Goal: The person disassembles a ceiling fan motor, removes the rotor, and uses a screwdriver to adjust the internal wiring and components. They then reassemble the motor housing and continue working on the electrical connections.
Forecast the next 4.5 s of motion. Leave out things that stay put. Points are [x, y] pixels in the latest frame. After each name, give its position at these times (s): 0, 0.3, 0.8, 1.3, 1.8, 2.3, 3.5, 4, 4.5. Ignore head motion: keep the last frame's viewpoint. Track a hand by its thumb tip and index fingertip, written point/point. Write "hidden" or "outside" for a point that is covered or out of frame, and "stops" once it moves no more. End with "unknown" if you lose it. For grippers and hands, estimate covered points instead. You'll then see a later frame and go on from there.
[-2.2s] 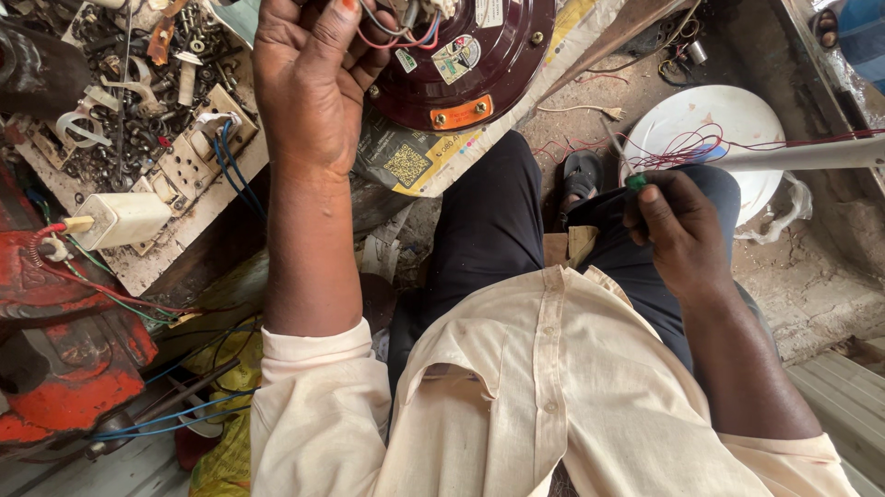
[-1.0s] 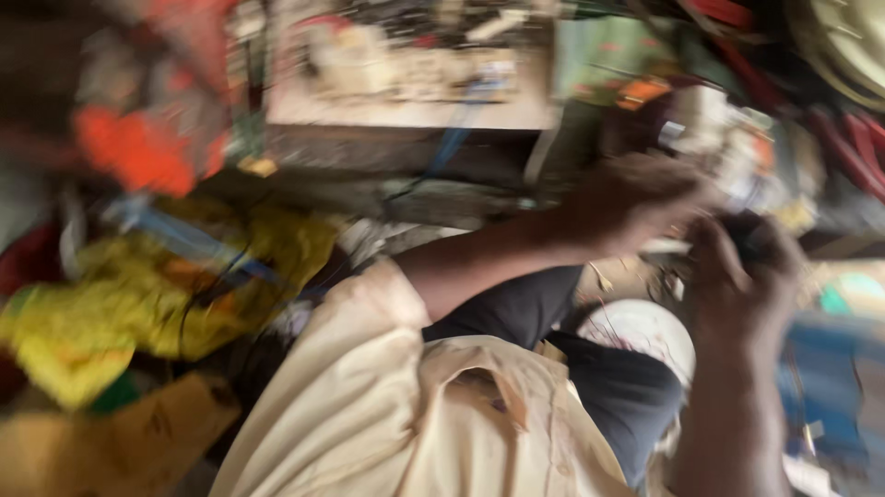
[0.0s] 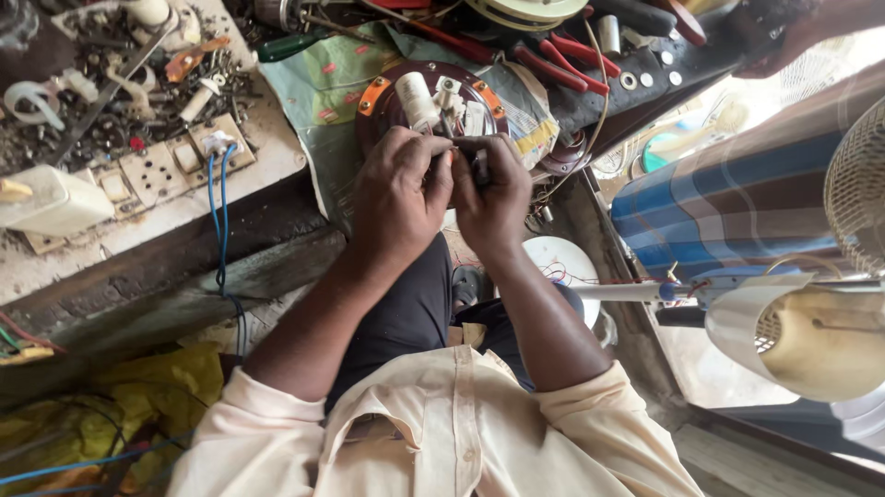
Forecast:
green-handled screwdriver: [480, 163] [492, 165] [558, 248] [544, 213] [516, 195] [523, 190] [537, 189] [526, 185] [534, 184]
left hand: [447, 154]/[443, 142] [428, 151]/[427, 143] [470, 183]/[425, 107] [462, 159]/[457, 96] [468, 154]/[455, 104] [468, 152]/[453, 103] [472, 147]/[455, 118] [469, 143]/[455, 111] [468, 145]/[451, 107]
right hand: [460, 154]/[466, 151] [472, 159]/[490, 137] [550, 254]/[553, 225] [543, 224]/[556, 208] [516, 201]/[524, 189] [518, 198]/[530, 181] [525, 194]/[529, 181] [532, 196]/[557, 179] [536, 197]/[572, 175]

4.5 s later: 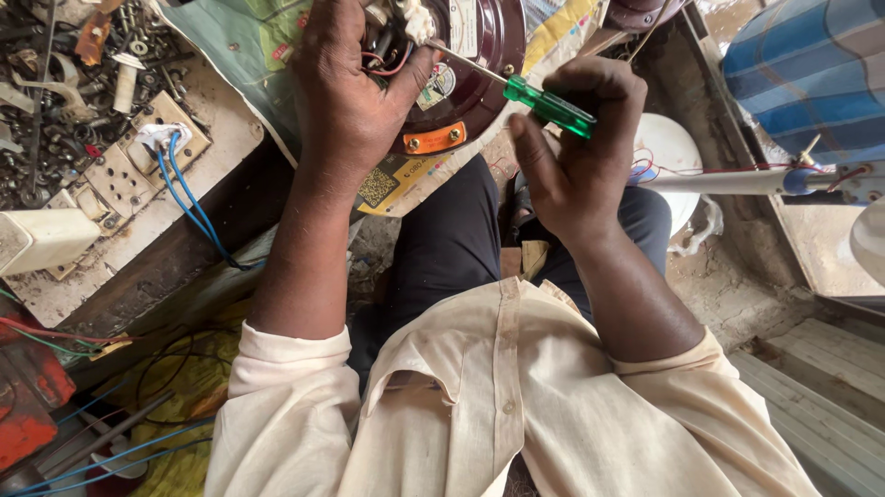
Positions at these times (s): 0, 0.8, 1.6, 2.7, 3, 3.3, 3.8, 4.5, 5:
green-handled screwdriver: [523, 92] [524, 90] [486, 98] hidden hidden [452, 86] [478, 119] [535, 111] [510, 111]
left hand: [433, 45]/outside [422, 67]/[384, 26] unknown
right hand: [530, 111]/[577, 70] [561, 103]/[574, 71] [506, 141]/[526, 94] [424, 65]/[438, 66] [426, 78]/[425, 68] [401, 87]/[412, 74] [449, 117]/[450, 78] [557, 136]/[581, 101] [531, 135]/[548, 99]

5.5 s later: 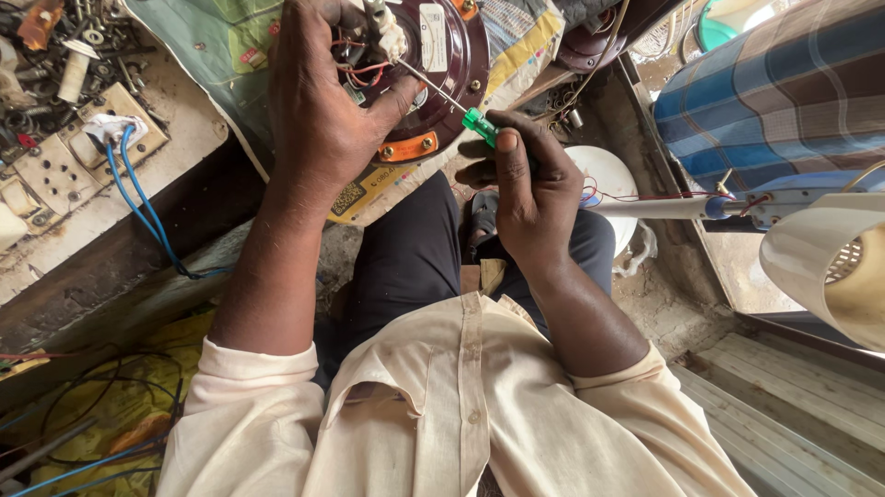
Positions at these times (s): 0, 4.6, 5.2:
green-handled screwdriver: [477, 123] [476, 100] outside
left hand: [413, 80]/[349, 18] [370, 78]/[341, 55] [349, 95]/[329, 84]
right hand: [509, 136]/[493, 117] [497, 119]/[510, 103] outside

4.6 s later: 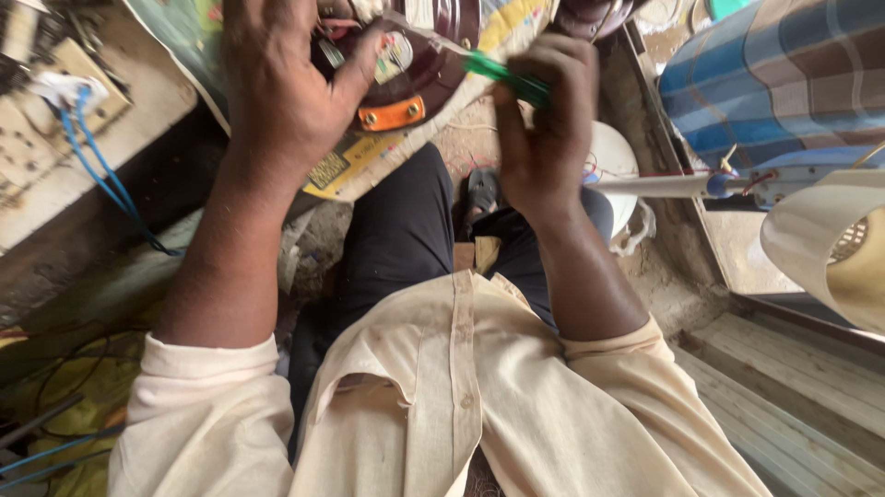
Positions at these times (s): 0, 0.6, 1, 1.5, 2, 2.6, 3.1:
green-handled screwdriver: [484, 65] outside outside stops
left hand: [370, 36]/[338, 7] [347, 53]/[325, 39] [326, 65]/[321, 57] outside outside [321, 14]/[268, 9] unknown
right hand: [506, 86]/[522, 68] outside outside outside outside outside outside

